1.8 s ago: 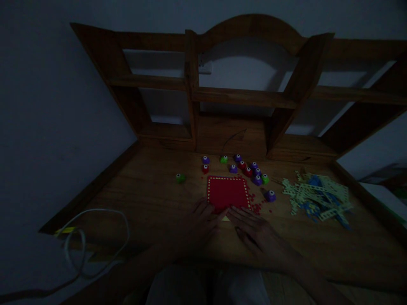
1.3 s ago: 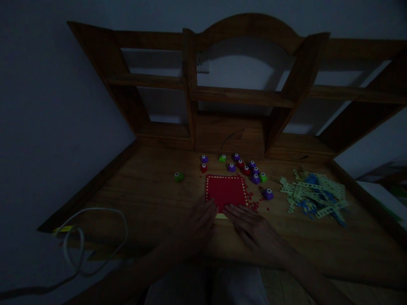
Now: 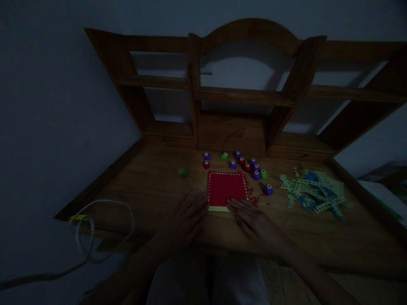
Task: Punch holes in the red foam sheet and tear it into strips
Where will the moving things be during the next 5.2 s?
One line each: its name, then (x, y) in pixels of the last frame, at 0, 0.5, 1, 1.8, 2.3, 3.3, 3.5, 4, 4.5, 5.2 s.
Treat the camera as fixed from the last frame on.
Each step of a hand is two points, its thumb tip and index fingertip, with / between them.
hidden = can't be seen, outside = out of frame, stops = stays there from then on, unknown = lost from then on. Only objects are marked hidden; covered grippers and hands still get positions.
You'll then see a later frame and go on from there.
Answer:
red foam sheet with punched edges: (228, 189) (226, 187) (226, 185) (225, 184) (225, 184) (225, 184) (225, 183) (225, 184) (225, 184) (229, 253)
left hand: (203, 224)/(212, 208) (208, 197)/(213, 191) (209, 200)/(211, 190) (209, 202)/(211, 191) (209, 201)/(211, 192) (210, 205)/(211, 192) (211, 205)/(211, 191) (212, 203)/(211, 192) (211, 199)/(212, 190) (224, 213)/(220, 210)
right hand: (240, 221)/(228, 207) (224, 209)/(217, 199) (208, 208)/(208, 207) (210, 208)/(210, 206) (212, 209)/(210, 206) (219, 214)/(216, 209) (218, 211)/(216, 207) (224, 214)/(220, 208) (219, 207)/(219, 204) (236, 219)/(232, 211)

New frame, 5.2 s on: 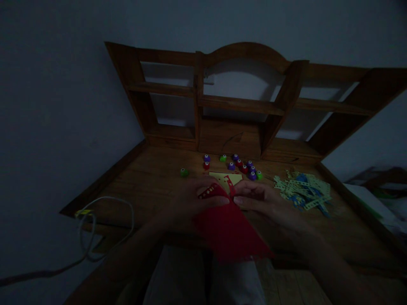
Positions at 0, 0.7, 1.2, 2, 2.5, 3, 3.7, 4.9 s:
red foam sheet with punched edges: (231, 230) (237, 245) (234, 223) (237, 229) (241, 232) (238, 182) (228, 175) (230, 174)
left hand: (227, 200)/(223, 198) (233, 211)/(229, 208) (229, 200)/(223, 177) (236, 207)/(237, 205) (224, 203)/(226, 204) (188, 162)/(196, 149) (209, 177)/(213, 175) (213, 181)/(217, 177)
right hand: (237, 202)/(233, 197) (243, 211)/(239, 206) (252, 206)/(246, 207) (252, 208)/(245, 211) (252, 209)/(246, 214) (262, 189)/(252, 179) (217, 192)/(217, 188) (216, 188)/(216, 188)

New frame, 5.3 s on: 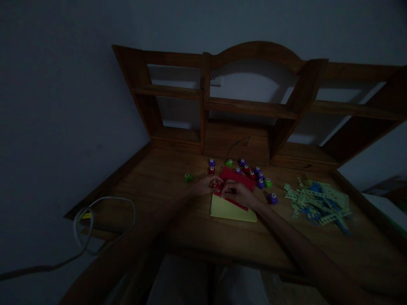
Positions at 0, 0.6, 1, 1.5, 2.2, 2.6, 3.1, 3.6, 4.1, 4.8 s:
punched red foam strip: hidden hidden hidden hidden hidden hidden (218, 199) (219, 201) (219, 203) (222, 207)
left hand: (220, 191)/(224, 184) (220, 193)/(224, 184) (219, 192)/(224, 185) (221, 192)/(224, 184) (220, 191)/(224, 185) (220, 191)/(224, 185) (220, 192)/(224, 185) (224, 198)/(224, 185) stops
right hand: (223, 196)/(222, 196) (223, 198)/(222, 196) (224, 199)/(223, 197) (225, 199)/(224, 197) (226, 201)/(225, 197) (227, 201)/(226, 200) (228, 201)/(227, 201) (229, 203)/(228, 202) (231, 205)/(230, 201) (235, 207)/(234, 207)

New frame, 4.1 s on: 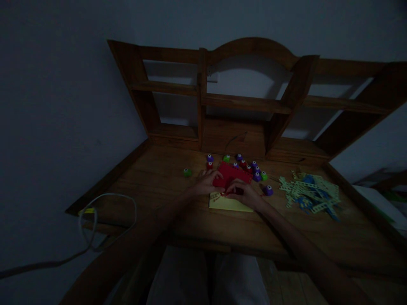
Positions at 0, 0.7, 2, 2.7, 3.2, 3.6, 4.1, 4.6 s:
punched red foam strip: (218, 196) (220, 199) (238, 212) (241, 216) (241, 213) (241, 220) (242, 220) (234, 216)
right hand: (229, 196)/(228, 194) (233, 199)/(231, 199) (236, 200)/(234, 197) (238, 201)/(236, 202) (239, 200)/(237, 199) (243, 205)/(241, 203) (243, 201)/(242, 201) (240, 201)/(240, 200)

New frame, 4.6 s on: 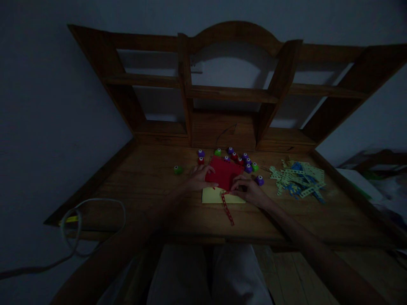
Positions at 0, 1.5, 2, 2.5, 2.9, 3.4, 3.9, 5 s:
red foam sheet with punched edges: (224, 174) (224, 174) (225, 175) (225, 171) (225, 171) (223, 169) (249, 238) (278, 280)
punched red foam strip: (227, 208) (300, 185) (289, 175) stops
left hand: (217, 185)/(214, 174) (219, 189)/(232, 184) (212, 191)/(214, 188) (242, 192)/(240, 192) (256, 182)/(263, 176) (219, 188)/(229, 188) (239, 200)/(240, 203) (239, 235)/(242, 244)
right hand: (232, 193)/(232, 193) (301, 182)/(299, 180) unknown

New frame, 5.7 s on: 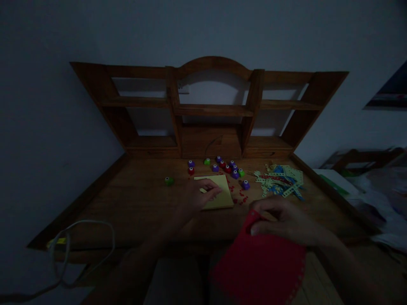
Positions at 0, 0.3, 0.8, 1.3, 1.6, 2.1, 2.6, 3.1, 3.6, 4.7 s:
red foam sheet with punched edges: (261, 265) (267, 258) (270, 237) (272, 264) (273, 272) (290, 297) (284, 297) (283, 292) (285, 299) (295, 261)
left hand: (222, 190)/(220, 195) (263, 180)/(261, 187) (260, 212)/(264, 209) (249, 223)/(257, 231) (245, 232)/(253, 237) (248, 241)/(259, 255) (245, 242)/(252, 258) (246, 243)/(244, 253) (222, 197)/(226, 196) (247, 196)/(258, 209)
right hand: (250, 231)/(250, 230) (263, 221)/(265, 223) (264, 217)/(269, 223) (260, 231)/(264, 241) (257, 237)/(264, 246) (263, 251)/(262, 259) (260, 250)/(263, 261) (256, 245)/(260, 255) (261, 268)/(269, 277) (293, 220)/(298, 230)

